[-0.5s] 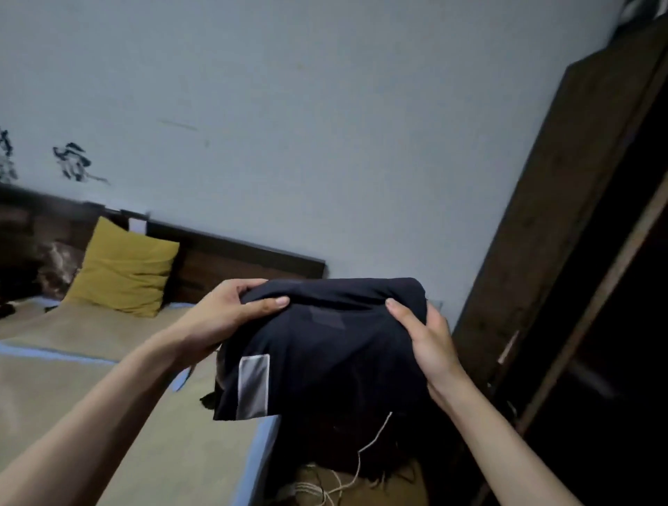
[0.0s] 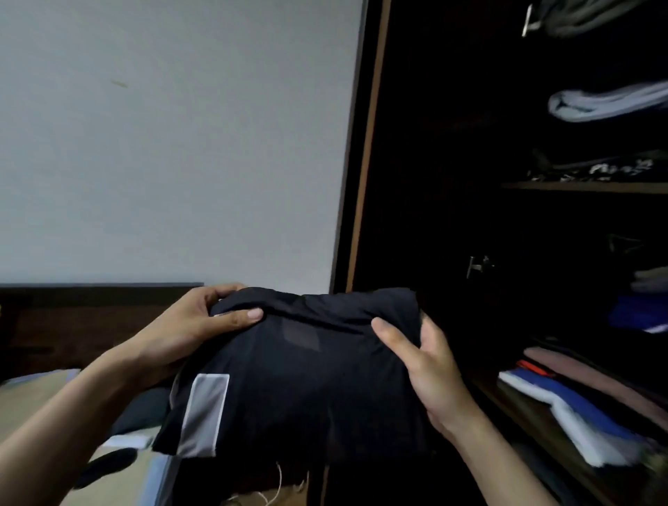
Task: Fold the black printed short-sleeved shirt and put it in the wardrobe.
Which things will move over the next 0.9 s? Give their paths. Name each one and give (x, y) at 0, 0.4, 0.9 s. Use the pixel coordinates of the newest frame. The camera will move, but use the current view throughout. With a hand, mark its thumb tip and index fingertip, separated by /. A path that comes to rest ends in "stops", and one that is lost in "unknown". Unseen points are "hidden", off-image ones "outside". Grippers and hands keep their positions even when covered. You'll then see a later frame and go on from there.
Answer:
folded black printed shirt: (297, 376) (468, 381) (538, 353)
left hand: (257, 317)/(265, 310) (451, 327)/(439, 322) (513, 310)/(507, 307)
right hand: (378, 323)/(374, 308) (549, 342)/(564, 336) (617, 329)/(645, 337)

